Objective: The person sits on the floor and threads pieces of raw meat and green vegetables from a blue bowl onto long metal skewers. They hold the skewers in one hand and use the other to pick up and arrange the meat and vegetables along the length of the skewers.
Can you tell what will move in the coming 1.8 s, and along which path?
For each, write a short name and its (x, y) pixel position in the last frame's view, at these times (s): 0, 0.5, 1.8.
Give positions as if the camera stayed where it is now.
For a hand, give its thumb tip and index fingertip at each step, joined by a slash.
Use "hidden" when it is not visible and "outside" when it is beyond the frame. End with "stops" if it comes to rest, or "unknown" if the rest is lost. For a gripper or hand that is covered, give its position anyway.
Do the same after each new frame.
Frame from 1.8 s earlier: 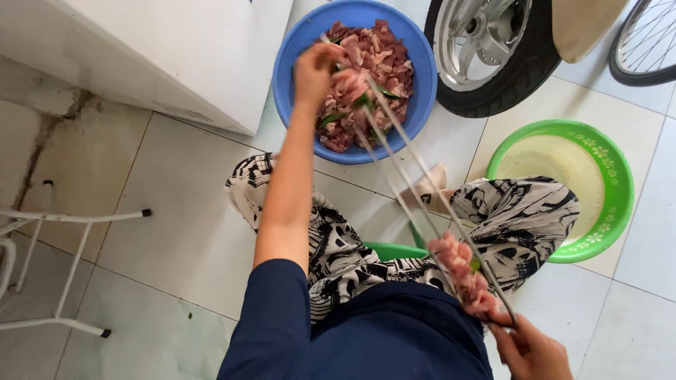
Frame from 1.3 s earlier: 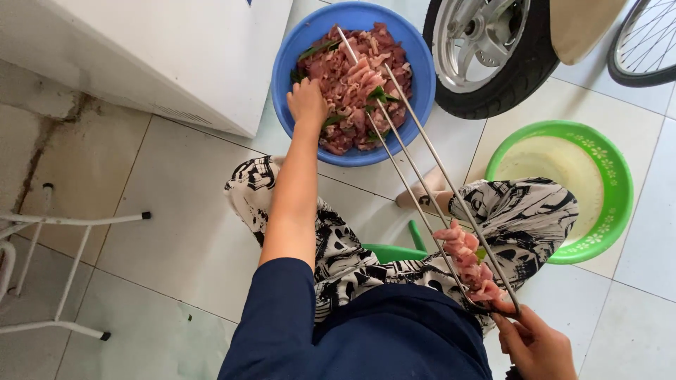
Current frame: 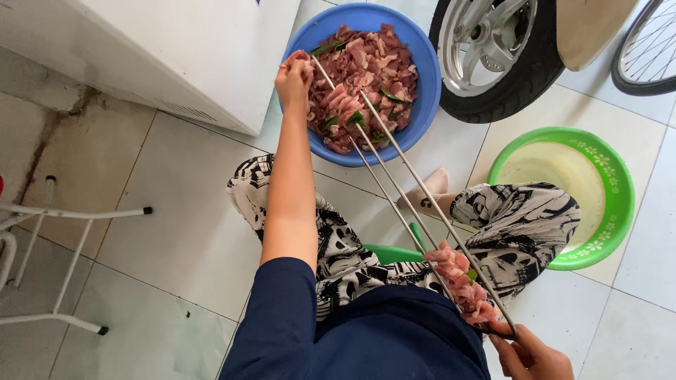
three-pronged metal skewer with meat: (438, 250) (437, 253) (440, 236)
left hand: (301, 62)/(301, 53) (301, 63)/(301, 59) (328, 88)/(320, 81)
right hand: (494, 338)/(494, 327) (491, 341)/(492, 327) (490, 322)/(490, 305)

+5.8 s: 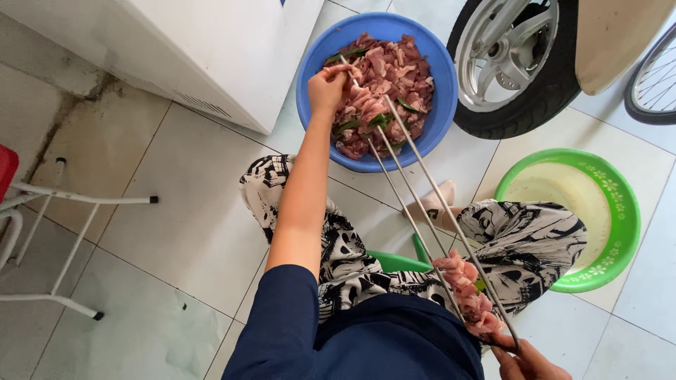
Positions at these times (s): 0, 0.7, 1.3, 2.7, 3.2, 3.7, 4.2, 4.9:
three-pronged metal skewer with meat: hidden hidden (419, 156) (414, 170) (445, 215) (448, 238) (447, 245) (441, 262)
left hand: (345, 70)/(348, 67) (348, 65)/(353, 64) (388, 110)/(404, 100) (377, 102)/(395, 126) (339, 122)/(340, 115) (347, 114)/(349, 122) (340, 99)/(337, 89) (333, 94)/(329, 80)

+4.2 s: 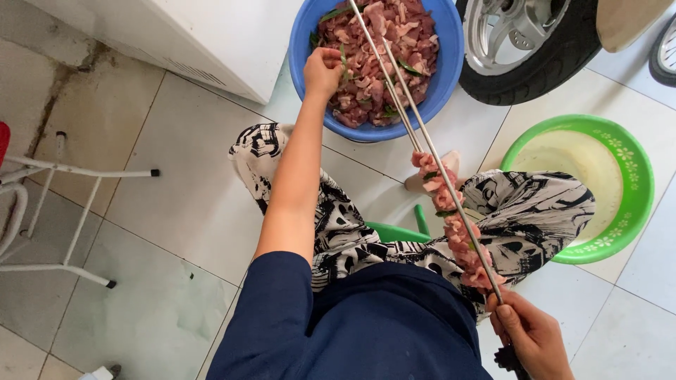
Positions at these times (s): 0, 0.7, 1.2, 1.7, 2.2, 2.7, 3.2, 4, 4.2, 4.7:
three-pronged metal skewer with meat: (450, 214) (444, 232) (442, 240) (448, 236) (439, 236) (437, 236) (445, 224) (436, 233) (447, 205) (457, 200)
green leaf: (343, 63) (336, 54) (329, 53) (344, 44) (338, 57) (327, 56) (347, 43) (334, 63) (376, 46) (398, 32)
raw meat slice: hidden hidden hidden hidden hidden (315, 34) (342, 29) (318, 34) (374, 31) (402, 20)
left hand: (340, 66)/(336, 55) (333, 61)/(328, 46) (323, 53)/(325, 47) (333, 40)/(339, 33) (335, 56)/(329, 51) (316, 31)/(320, 25) (348, 47)/(343, 26) (319, 31)/(322, 25) (363, 33)/(369, 24) (366, 33)/(364, 20)
right hand: (500, 308)/(489, 307) (498, 324)/(492, 325) (499, 336)/(491, 335) (508, 339)/(499, 344) (499, 332)/(491, 338) (499, 336)/(491, 339) (502, 321)/(493, 325) (498, 327)/(488, 332) (495, 300)/(484, 305) (498, 295)/(486, 296)

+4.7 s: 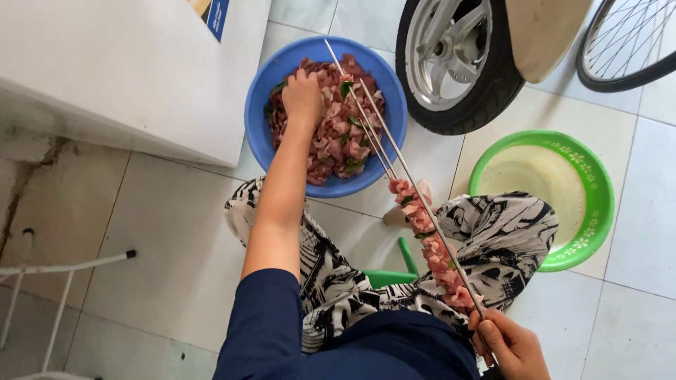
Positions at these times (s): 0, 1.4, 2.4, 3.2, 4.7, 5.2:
three-pronged metal skewer with meat: (429, 232) (437, 244) (418, 263) (420, 264) (425, 241) (432, 241)
green leaf: (346, 90) (358, 115) (319, 137) (317, 139) (327, 114) (333, 104)
raw meat slice: (348, 79) (358, 99) (317, 125) (314, 126) hidden hidden
raw meat slice: hidden hidden (285, 87) (283, 91) (311, 92) (322, 84)
left hand: (320, 91)/(316, 80) (341, 129)/(334, 102) (284, 84)/(290, 81) (280, 94)/(281, 81) (312, 102)/(307, 74) (318, 108)/(322, 107)
right hand: (484, 322)/(474, 325) (498, 341)/(488, 344) (491, 352)/(486, 358) (496, 357)/(491, 364) (495, 331)/(486, 337) (506, 341)/(494, 348)

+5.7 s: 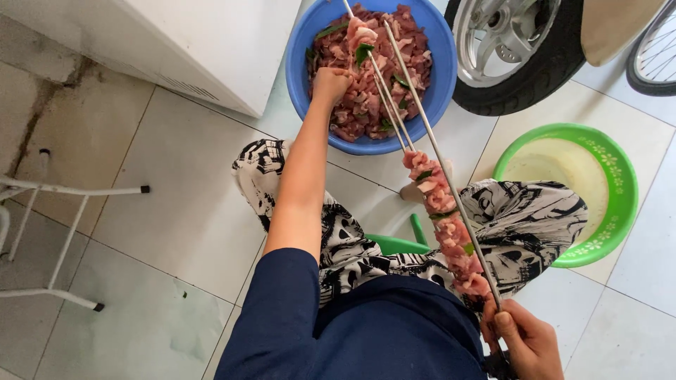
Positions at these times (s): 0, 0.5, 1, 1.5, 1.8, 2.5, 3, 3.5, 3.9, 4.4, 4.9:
three-pronged metal skewer with meat: (444, 211) (641, 190) (462, 211) (436, 232) (446, 214) (459, 215) (436, 241) (445, 220) (462, 204) (434, 241) (439, 217)
green leaf: (363, 53) (374, 50) (385, 47) (345, 96) (366, 63) (398, 76) (354, 112) (377, 87) (393, 50) (353, 112) (365, 90)
raw meat slice: hidden hidden (326, 48) (321, 42) (361, 41) hidden hidden hidden hidden hidden hidden
raw meat slice: hidden hidden hidden hidden hidden (359, 57) (315, 42) (368, 48) hidden hidden hidden
raw meat slice: hidden hidden hidden hidden hidden hidden hidden hidden (359, 67) (314, 57) (353, 57)
left hand: (352, 76)/(355, 76) (350, 84)/(354, 82) (327, 39)/(329, 33) (314, 34)/(318, 25) (352, 34)/(358, 27) (360, 57)/(356, 54) (313, 33)/(322, 31) (356, 46)/(362, 41) (353, 73)/(366, 65) (314, 50)/(320, 46) (345, 60)/(355, 46)
right hand: (500, 313)/(488, 320) (579, 310)/(564, 308) (524, 308)/(508, 315) (503, 323)/(494, 331) (500, 308)/(490, 316) (510, 318)/(498, 321) (498, 337)/(491, 341) (500, 319)/(489, 321) (516, 305)/(502, 311) (502, 337)/(493, 342) (499, 307)/(491, 319)

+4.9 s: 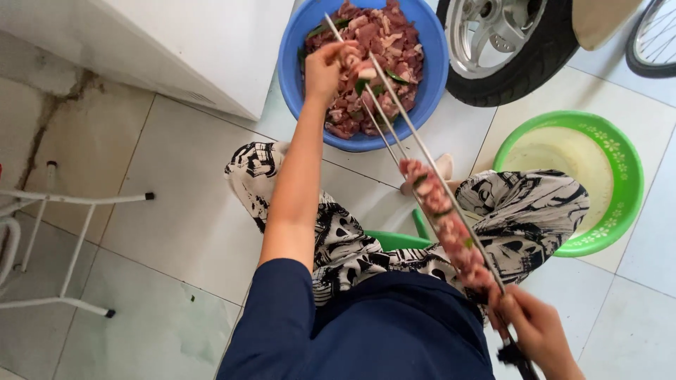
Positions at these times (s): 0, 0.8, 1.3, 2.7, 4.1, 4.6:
three-pronged metal skewer with meat: (441, 209) (418, 146) (432, 161) (437, 214) (439, 219) (439, 220)
left hand: (342, 56)/(352, 41) (357, 65)/(384, 67) (370, 52)/(377, 53) (314, 33)/(308, 30) stops
right hand: (505, 297)/(496, 309) (447, 219)/(439, 216) (466, 240)/(456, 242) (497, 307)/(493, 311) (503, 312)/(501, 317) (503, 313)/(500, 318)

